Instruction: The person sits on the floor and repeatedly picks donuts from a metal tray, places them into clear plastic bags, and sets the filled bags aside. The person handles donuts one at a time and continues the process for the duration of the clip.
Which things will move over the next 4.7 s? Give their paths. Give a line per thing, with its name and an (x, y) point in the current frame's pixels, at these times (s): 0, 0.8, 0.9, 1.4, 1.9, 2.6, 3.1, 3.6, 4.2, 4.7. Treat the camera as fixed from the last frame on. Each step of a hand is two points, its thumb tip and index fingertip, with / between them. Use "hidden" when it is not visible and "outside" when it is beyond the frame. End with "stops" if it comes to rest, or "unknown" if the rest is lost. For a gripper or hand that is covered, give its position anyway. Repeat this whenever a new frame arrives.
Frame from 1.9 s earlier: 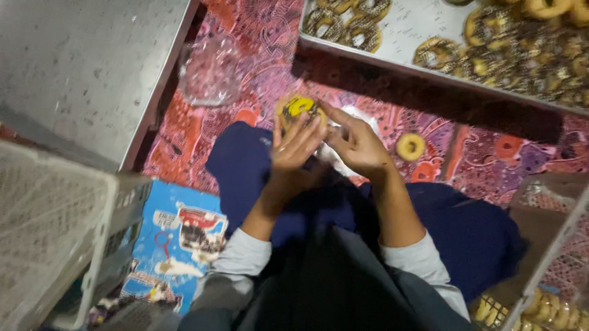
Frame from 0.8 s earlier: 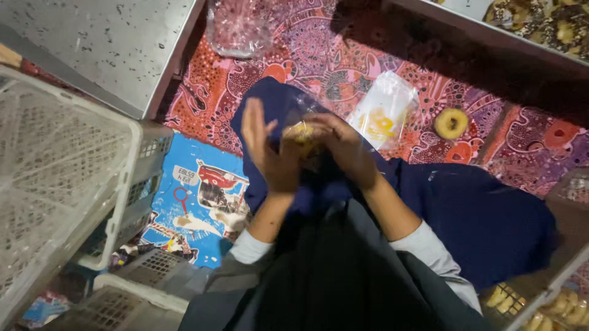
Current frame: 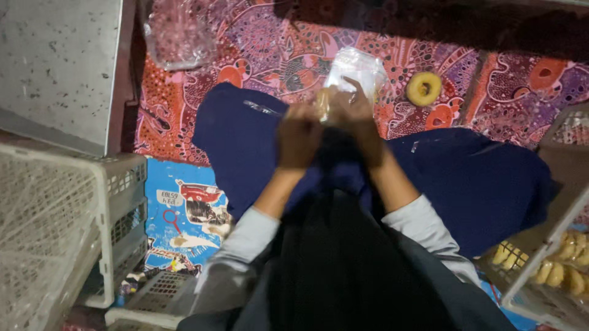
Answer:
chocolate sprinkle donut: (325, 103) (424, 94) stops
clear bag with yellow logo: (325, 101) (422, 94) stops
chocolate sprinkle donut: outside outside outside outside outside (309, 49) (265, 147) (249, 175) (247, 155) (247, 144)
clear bag with yellow logo: hidden (345, 75) (344, 76) (285, 48) (253, 39) (298, 30) (267, 144) (248, 171) (246, 141) (248, 141)
left hand: (315, 111)/(313, 111) (327, 52)/(313, 18) (322, 45)/(307, 14) (292, 52)/(281, 35) (231, 27)/(232, 17) (267, 33)/(304, 7) (251, 143)/(254, 138) (236, 153)/(238, 144) (212, 150)/(208, 139) (224, 151)/(230, 157)
right hand: (331, 104)/(335, 93) (357, 65)/(356, 46) (361, 67)/(362, 43) (309, 88)/(304, 62) outside (304, 77)/(320, 30) (277, 144)/(278, 133) (247, 162)/(230, 147) (259, 152)/(251, 139) (269, 132)/(273, 138)

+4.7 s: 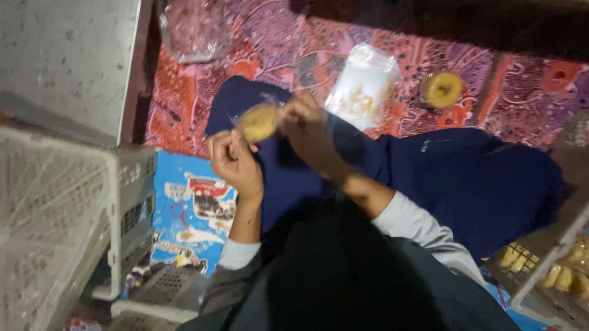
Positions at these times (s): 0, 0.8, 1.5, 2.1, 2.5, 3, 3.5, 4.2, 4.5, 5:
bagged yellow donut: hidden (435, 92) outside hidden hidden hidden hidden hidden hidden hidden
chocolate sprinkle donut: (443, 89) (435, 83) outside hidden hidden hidden hidden hidden hidden hidden
clear bag with yellow logo: (441, 89) (436, 83) outside hidden hidden hidden hidden hidden hidden hidden
chocolate sprinkle donut: (259, 122) (437, 77) outside hidden hidden hidden hidden hidden hidden hidden
clear bag with yellow logo: (260, 120) (434, 78) outside hidden hidden hidden hidden hidden hidden hidden
chocolate sprinkle donut: hidden hidden hidden hidden hidden outside outside (342, 38) (345, 29) (265, 146)
clear bag with yellow logo: hidden hidden (386, 74) (437, 77) (400, 54) (317, 3) outside (293, 9) (332, 7) (262, 136)
left hand: (236, 129)/(241, 136) (432, 90)/(424, 83) (368, 63)/(369, 57) (424, 86)/(433, 76) (360, 39)/(337, 6) (311, 17)/(309, 4) outside (257, 2)/outside (328, 44)/outside (246, 128)/(255, 124)
right hand: (282, 112)/(285, 118) (455, 72)/(467, 67) outside (497, 107)/(537, 69) (408, 61)/(419, 34) (330, 73)/(319, 53) outside (334, 72)/(351, 17) (333, 54)/outside (282, 119)/(280, 109)

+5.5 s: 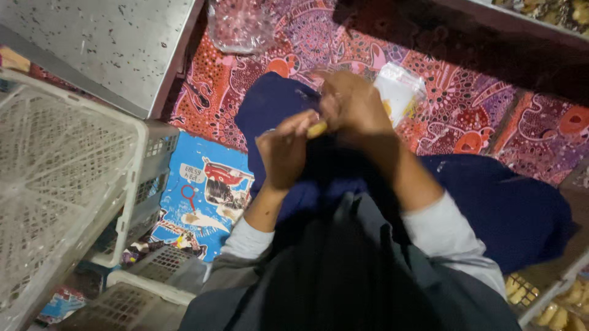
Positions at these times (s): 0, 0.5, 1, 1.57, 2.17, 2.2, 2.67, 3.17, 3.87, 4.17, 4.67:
chocolate sprinkle donut: (316, 129) (309, 136) (316, 109) (440, 109) (445, 116) stops
clear bag with yellow logo: (316, 123) (309, 127) (316, 109) (439, 110) (444, 117) stops
chocolate sprinkle donut: outside outside outside outside outside outside outside outside (353, 48) (346, 64) (292, 145)
clear bag with yellow logo: hidden hidden hidden (399, 94) (420, 76) (420, 73) (346, 30) (308, 24) (350, 24) (348, 56) (298, 134)
left hand: (303, 121)/(304, 114) (268, 104)/(284, 100) (304, 100)/(298, 114) (388, 92)/(393, 83) (388, 51)/(392, 37) (389, 53)/(393, 42) (334, 21)/(332, 11) (276, 20)/(302, 9) (313, 18)/outside (364, 126)/(342, 79) (279, 122)/(285, 115)
right hand: (323, 97)/(315, 67) (320, 113)/(306, 111) (345, 115)/(346, 114) (458, 94)/(471, 88) (429, 66)/(439, 52) (428, 62)/(430, 54) (372, 62)/(372, 46) outside (351, 73)/(379, 28) (357, 89)/(369, 53) (299, 135)/(298, 128)

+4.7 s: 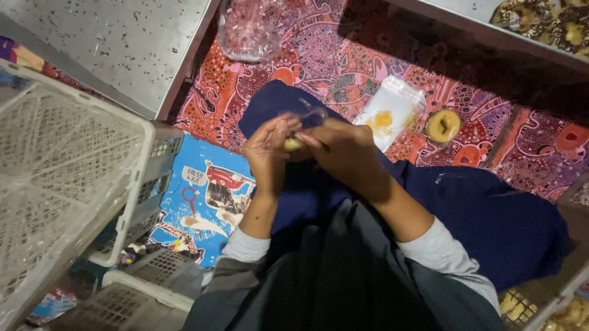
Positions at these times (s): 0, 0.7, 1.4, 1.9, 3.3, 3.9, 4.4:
chocolate sprinkle donut: (295, 143) (304, 131) (337, 101) (451, 114) hidden (459, 119) (459, 119)
clear bag with yellow logo: (302, 131) (305, 123) (331, 104) (443, 119) hidden (457, 118) (457, 118)
chocolate sprinkle donut: hidden hidden hidden hidden outside (381, 19) (325, 103)
clear bag with yellow logo: hidden hidden hidden (405, 102) (309, 20) (352, 14) (312, 99)
left hand: (282, 121)/(289, 114) (279, 117)/(276, 104) (323, 114)/(322, 116) (401, 93)/(406, 87) (281, 6)/(300, 4) (322, 12)/outside (321, 116)/(324, 109)
right hand: (302, 133)/(302, 126) (316, 131)/(311, 117) (359, 112)/(361, 110) (470, 101)/(505, 90) outside (363, 57)/(397, 13) (334, 116)/(335, 100)

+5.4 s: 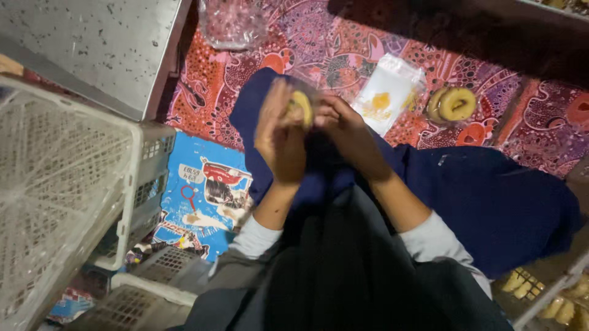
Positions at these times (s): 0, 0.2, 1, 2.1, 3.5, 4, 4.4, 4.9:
chocolate sprinkle donut: (440, 107) (440, 107) (440, 107) (468, 113) hidden hidden hidden hidden
clear bag with yellow logo: (438, 108) (438, 108) (438, 108) (471, 113) hidden hidden hidden hidden
clear bag with yellow logo: (456, 104) (456, 104) (456, 104) (469, 106) hidden hidden hidden hidden
chocolate sprinkle donut: (300, 109) (299, 115) (276, 98) (456, 103) hidden hidden hidden hidden
clear bag with yellow logo: (301, 103) (299, 109) (276, 96) (456, 103) hidden hidden hidden hidden
clear bag with yellow logo: hidden hidden hidden hidden (476, 96) (501, 32) (421, 22) (383, 21)
left hand: (286, 115)/(275, 97) (275, 100)/(275, 87) (247, 116)/(253, 121) (451, 117)/(454, 97) (481, 103)/(490, 75) (469, 91)/(483, 66) (404, 3)/(406, 1) outside
right hand: (319, 123)/(314, 103) (318, 120)/(306, 110) (304, 96)/(304, 98) (466, 99)/(462, 93) (495, 101)/(495, 90) (470, 95)/(485, 72) (551, 12)/outside outside

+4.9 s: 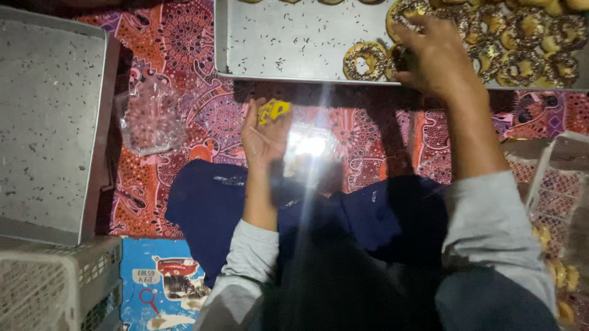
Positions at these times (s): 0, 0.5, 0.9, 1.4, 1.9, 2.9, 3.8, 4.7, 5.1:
chocolate sprinkle donut: (365, 63) (325, 141) (306, 139) (253, 173) (219, 242) (216, 211) (352, 154) (366, 161) (366, 161)
clear bag with yellow logo: (273, 114) (275, 116) (281, 123) (241, 178) (209, 239) (211, 213) (352, 154) (366, 160) (366, 160)
clear bag with yellow logo: hidden hidden hidden hidden hidden hidden (318, 152) (300, 118) (267, 111)
left hand: (248, 103)/(261, 101) (245, 104)/(265, 96) (252, 111)/(263, 94) (266, 213)/(254, 199) (195, 234)/(199, 227) (184, 223)/(190, 218) (314, 145)/(317, 139) (291, 121)/(283, 106) (244, 102)/(250, 100)
right hand: (405, 77)/(407, 28) (329, 153)/(334, 115) (304, 159)/(313, 129) (269, 194)/(264, 168) (210, 245)/(209, 237) (230, 196)/(226, 197) (354, 138)/(365, 126) (324, 147)/(321, 140) (390, 40)/outside

